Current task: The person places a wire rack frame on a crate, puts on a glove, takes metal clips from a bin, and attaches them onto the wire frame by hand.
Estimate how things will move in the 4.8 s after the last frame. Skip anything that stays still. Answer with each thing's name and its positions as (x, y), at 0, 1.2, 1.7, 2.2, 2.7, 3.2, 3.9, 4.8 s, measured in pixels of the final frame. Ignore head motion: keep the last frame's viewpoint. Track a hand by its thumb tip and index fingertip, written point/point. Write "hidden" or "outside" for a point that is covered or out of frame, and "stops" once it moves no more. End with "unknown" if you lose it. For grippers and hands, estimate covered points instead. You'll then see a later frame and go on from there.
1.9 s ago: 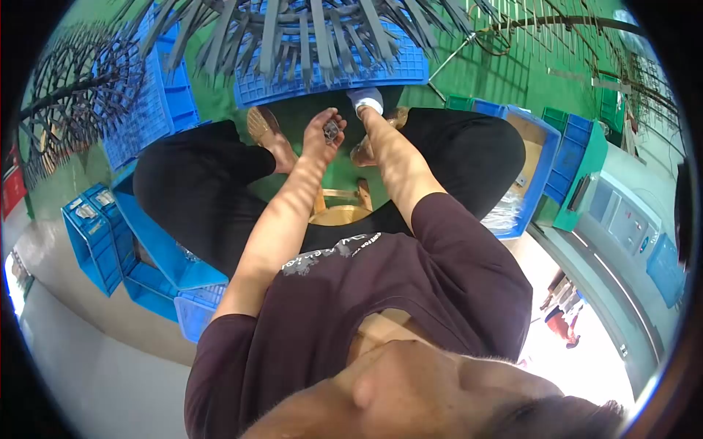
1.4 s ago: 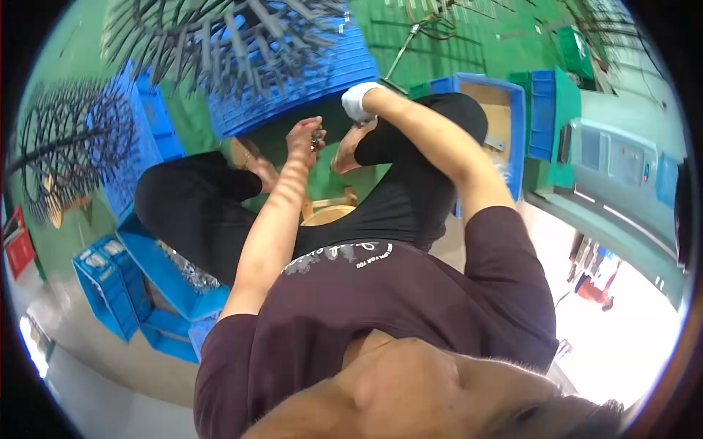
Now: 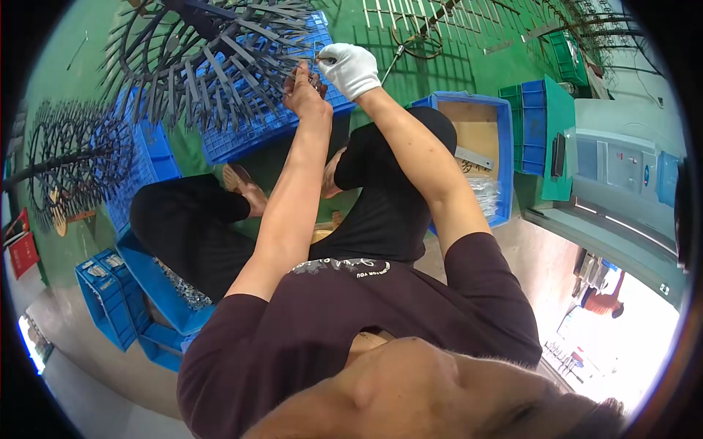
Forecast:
handful of small metal clips: (315, 83) (317, 123) (308, 139) (302, 141) (300, 116) (302, 99) (303, 97) (296, 154)
small metal clip: hidden hidden hidden (303, 113) (312, 90) (307, 81) (303, 80) hidden
left hand: (302, 62)/(299, 71) (291, 96)/(320, 95) (288, 111)/(313, 110) (299, 118)/(302, 114) (296, 87)/(296, 96) (292, 75)/(289, 91) (293, 76)/(282, 89) (274, 122)/(305, 127)
right hand: (319, 61)/(321, 57) (328, 84)/(330, 78) (307, 133)/(307, 121) (308, 114)/(308, 110) (316, 91)/(318, 87) (309, 82)/(316, 80) (305, 81)/(314, 80) (302, 134)/(296, 124)

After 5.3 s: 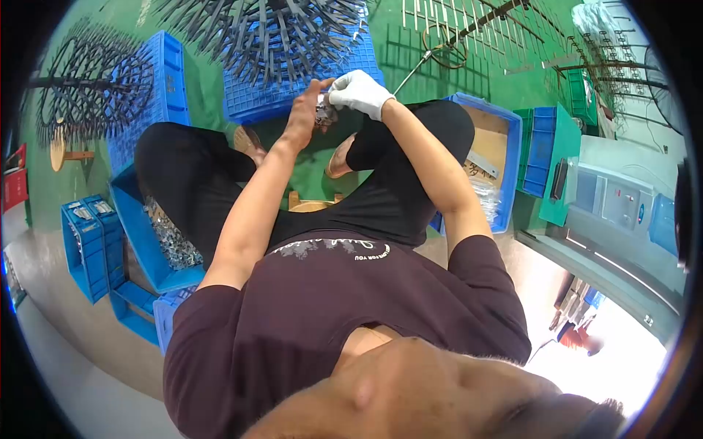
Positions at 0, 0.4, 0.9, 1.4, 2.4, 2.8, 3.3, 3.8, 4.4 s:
handful of small metal clips: (324, 113) (312, 110) (317, 92) (323, 76) (322, 83) (307, 119) (300, 126) (287, 120) (298, 91)
small metal clip: (323, 99) (322, 94) (336, 71) (335, 64) (332, 64) hidden hidden hidden hidden
left hand: (314, 79)/(333, 83) (316, 86)/(320, 88) (322, 68)/(321, 72) (324, 56)/(320, 61) (319, 58)/(321, 65) (301, 89)/(316, 95) (301, 95)/(314, 102) (295, 97)/(293, 101) (306, 63)/(303, 69)
right hand: (327, 97)/(331, 102) (325, 97)/(329, 93) (340, 73)/(346, 74) (339, 66)/(346, 67) (337, 66)/(343, 64) (319, 107)/(317, 96) (323, 91)/(321, 90) (314, 95)/(317, 89) (321, 78)/(328, 80)

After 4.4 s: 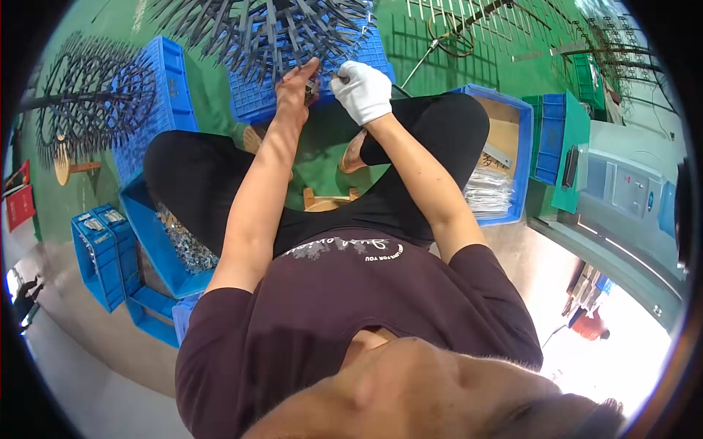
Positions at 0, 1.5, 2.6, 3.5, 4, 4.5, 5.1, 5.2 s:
handful of small metal clips: (310, 90) (311, 85) (307, 109) (296, 131) (289, 126) (283, 108) (287, 92) (288, 92)
small metal clip: hidden hidden hidden (306, 118) (300, 103) (310, 91) (306, 87) (307, 86)
left hand: (316, 62)/(314, 67) (316, 61)/(307, 64) (297, 79)/(315, 87) (291, 99)/(311, 104) (295, 101)/(297, 104) (293, 81)/(296, 86) (295, 71)/(296, 69) (295, 70)/(296, 69)
right hand: (334, 77)/(341, 78) (328, 76)/(337, 75) (329, 81)/(334, 79) (309, 115)/(312, 104) (307, 112)/(307, 104) (314, 97)/(324, 98) (308, 89)/(317, 89) (309, 88)/(317, 88)

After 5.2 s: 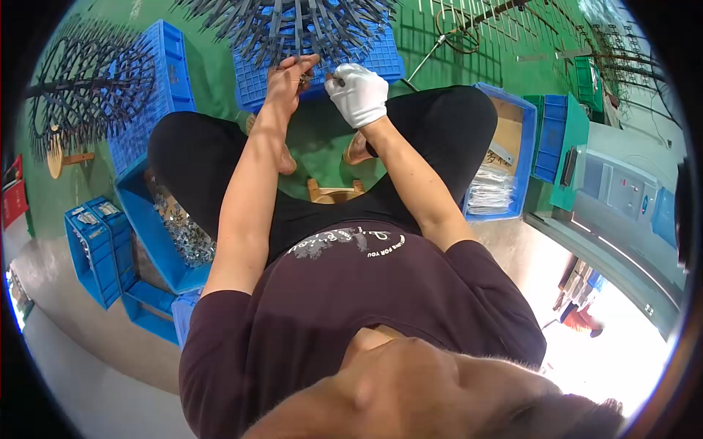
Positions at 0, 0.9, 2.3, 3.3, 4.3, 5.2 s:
handful of small metal clips: (304, 81) (300, 89) (406, 32) (407, 20) (406, 18) (405, 65)
left hand: (313, 59)/(314, 58) (303, 62)/(309, 69) outside/(397, 10) outside/(392, 6) outside/(387, 4) (392, 29)/(416, 36)
right hand: (329, 78)/(337, 78) (331, 80)/(336, 78) (427, 8)/(423, 2) (414, 8)/(408, 2) (418, 5)/outside (440, 42)/(433, 33)

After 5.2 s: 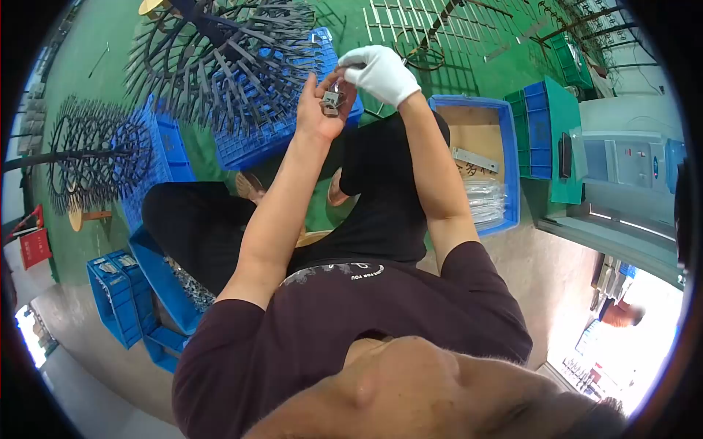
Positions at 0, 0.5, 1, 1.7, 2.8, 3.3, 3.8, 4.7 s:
handful of small metal clips: (331, 103) (316, 114) (310, 116) (314, 106) hidden hidden hidden (319, 112)
small metal clip: hidden hidden (324, 95) (323, 74) (313, 51) (312, 49) (314, 51) hidden
left hand: (309, 74)/(333, 73) (304, 84)/(325, 81) (309, 87)/(324, 83) (311, 74)/(314, 80) (297, 50)/(294, 68) (299, 52)/(294, 69) (298, 53)/(292, 69) (294, 84)/(319, 84)
right hand: (346, 71)/(340, 65) (343, 95)/(332, 84) (339, 94)/(332, 88) (330, 76)/(330, 69) (318, 54)/(322, 50) (318, 54)/(319, 48) (316, 52)/(317, 49) (329, 82)/(325, 75)

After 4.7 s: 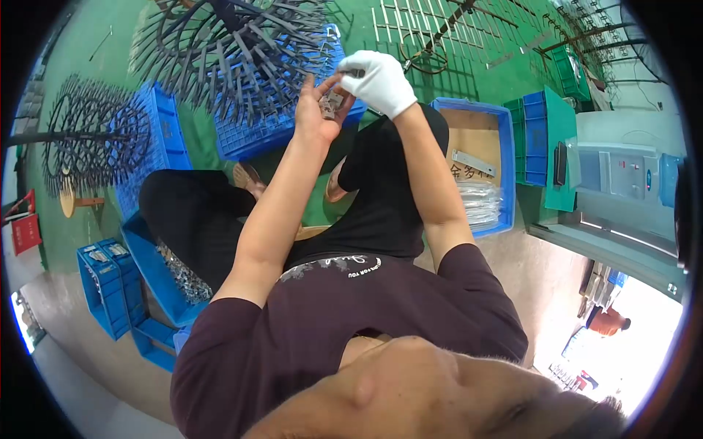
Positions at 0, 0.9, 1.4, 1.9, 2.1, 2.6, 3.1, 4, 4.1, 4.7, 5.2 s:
handful of small metal clips: (330, 105) (314, 108) hidden hidden hidden hidden (293, 140) (276, 136) (274, 135) (294, 99) (293, 98)
small metal clip: hidden hidden hidden hidden hidden hidden hidden (294, 120) (299, 122) (308, 82) (303, 77)
left hand: (306, 75)/(332, 78) (308, 72)/(312, 82) (306, 57)/(296, 74) (306, 59)/(291, 75) (305, 59)/(287, 76) (303, 58)/(297, 70) (273, 108)/(306, 103) (291, 127)/(291, 118) (299, 130)/(297, 116) (291, 72)/(278, 87) (291, 71)/(278, 84)
right hand: (344, 76)/(341, 68) (327, 87)/(325, 81) (327, 76)/(324, 71) (325, 75)/(320, 68) (321, 78)/(320, 70) (318, 77)/(322, 71) (319, 114)/(312, 106) (299, 125)/(299, 117) (304, 123)/(306, 117) (310, 84)/(317, 84) (308, 81)/(313, 79)

